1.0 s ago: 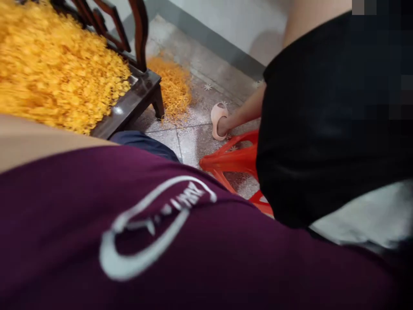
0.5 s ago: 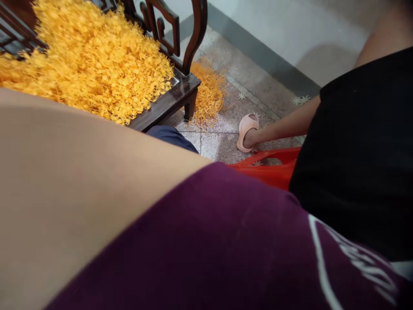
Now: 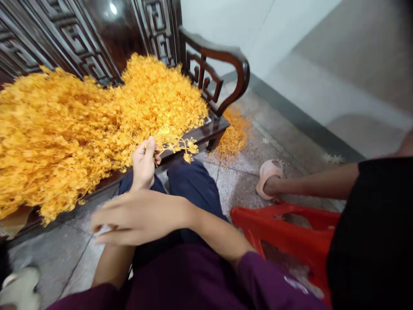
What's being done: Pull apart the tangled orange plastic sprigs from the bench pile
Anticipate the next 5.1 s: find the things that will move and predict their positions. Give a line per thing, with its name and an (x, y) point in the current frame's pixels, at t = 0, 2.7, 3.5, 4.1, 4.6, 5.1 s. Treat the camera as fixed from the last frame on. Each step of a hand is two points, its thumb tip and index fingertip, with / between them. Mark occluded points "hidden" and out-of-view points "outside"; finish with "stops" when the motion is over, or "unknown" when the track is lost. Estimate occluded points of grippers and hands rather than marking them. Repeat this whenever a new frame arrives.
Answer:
orange plastic sprig: (173, 145) (155, 152) (142, 154) (152, 158) (153, 162) (161, 151)
left hand: (153, 139)/(156, 150) (143, 137)/(145, 153) (134, 136)/(137, 150) (140, 138)/(145, 151) (138, 139)/(151, 140) (161, 142)/(165, 137)

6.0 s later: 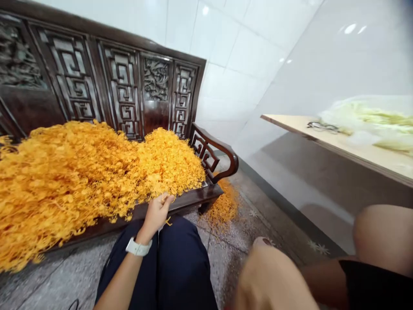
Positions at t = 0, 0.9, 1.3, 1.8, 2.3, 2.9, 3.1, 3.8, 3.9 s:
orange plastic sprig: (168, 215) (180, 204) (177, 204) (177, 211) (171, 225) (162, 207) (161, 217) (158, 218) (160, 214)
left hand: (176, 192)/(170, 201) (181, 205)/(173, 212) (178, 207)/(173, 212) (165, 190)/(159, 201) (170, 195)/(161, 205) (159, 185)/(153, 196) (150, 182)/(150, 192) (155, 180)/(150, 191) (159, 184)/(155, 194)
right hand: (201, 215)/(196, 214) (189, 191)/(183, 188) (182, 195)/(182, 194) (209, 230)/(210, 236) (221, 228)/(215, 223) (164, 218)/(164, 213) (167, 222)/(165, 225) (185, 234)/(174, 221) unknown

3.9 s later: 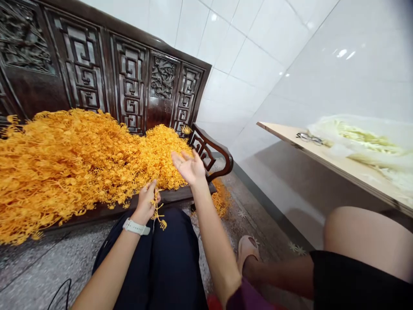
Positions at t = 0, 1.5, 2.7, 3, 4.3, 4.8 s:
orange plastic sprig: (157, 210) (150, 210) (145, 203) (149, 201) (146, 215) (162, 212)
left hand: (160, 182)/(154, 192) (153, 183)/(148, 191) (146, 181)/(138, 188) (148, 179)/(141, 189) (165, 199)/(156, 200) (163, 227)/(153, 217)

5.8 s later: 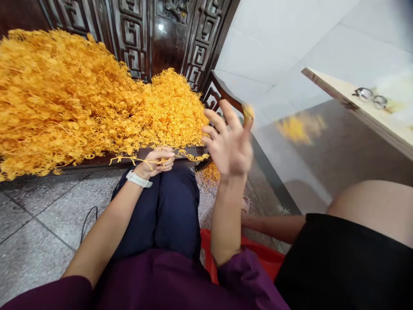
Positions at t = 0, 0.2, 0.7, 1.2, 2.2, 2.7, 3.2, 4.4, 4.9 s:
orange plastic sprig: (161, 159) (165, 168) (169, 157) (175, 154) (176, 153) (135, 132) (127, 142) (76, 131) (157, 157)
left hand: (174, 156)/(162, 160) (175, 164)/(161, 167) (158, 134)/(155, 152) (169, 143)/(159, 156) (172, 141)/(169, 154) (138, 124)/(140, 136) (131, 126)/(132, 144) (82, 108)/(84, 137) (167, 149)/(157, 158)
right hand: (205, 144)/(197, 146) (196, 142)/(184, 136) (176, 168)/(173, 172) (221, 159)/(214, 150) (211, 169)/(201, 171) (201, 228)/(192, 228) unknown

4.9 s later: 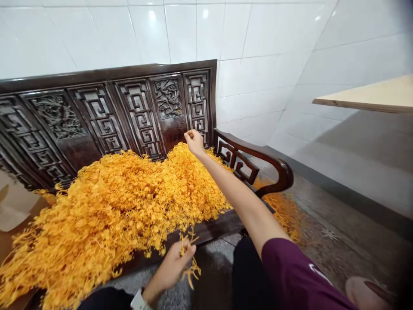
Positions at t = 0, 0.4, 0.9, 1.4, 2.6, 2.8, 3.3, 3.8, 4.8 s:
orange plastic sprig: (188, 257) (175, 234) (174, 229) (173, 231) (240, 250) outside hidden hidden hidden
left hand: (197, 243)/(189, 255) (180, 221)/(174, 236) (177, 223)/(173, 238) (177, 222)/(175, 236) (243, 289)/(236, 238) unknown
right hand: (186, 133)/(186, 136) (181, 111)/(183, 112) (181, 109)/(183, 111) (185, 111)/(184, 111) (252, 264)/(244, 247) outside (249, 270)/(250, 279) (195, 216)/(193, 215) (190, 221)/(188, 221)

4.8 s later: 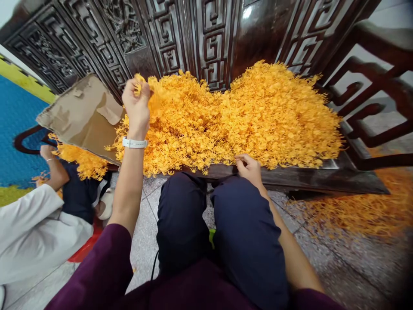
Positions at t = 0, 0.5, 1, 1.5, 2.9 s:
orange plastic sprig: (143, 90) (146, 48) (242, 135) (238, 131) (232, 135)
left hand: (146, 82)/(148, 83) (146, 44)/(171, 54) (244, 169)/(248, 171) (253, 157)/(244, 161) (231, 135)/(232, 124)
right hand: (237, 159)/(234, 159) (237, 158)/(234, 158) (253, 137)/(253, 138) (232, 182)/(222, 177) (242, 137)/(252, 127)

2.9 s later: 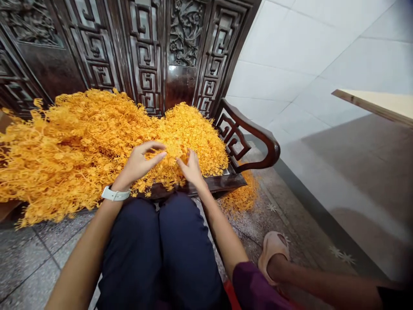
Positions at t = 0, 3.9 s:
orange plastic sprig: (170, 157) (257, 222)
right hand: (177, 158)/(184, 150) (253, 232)/(261, 213)

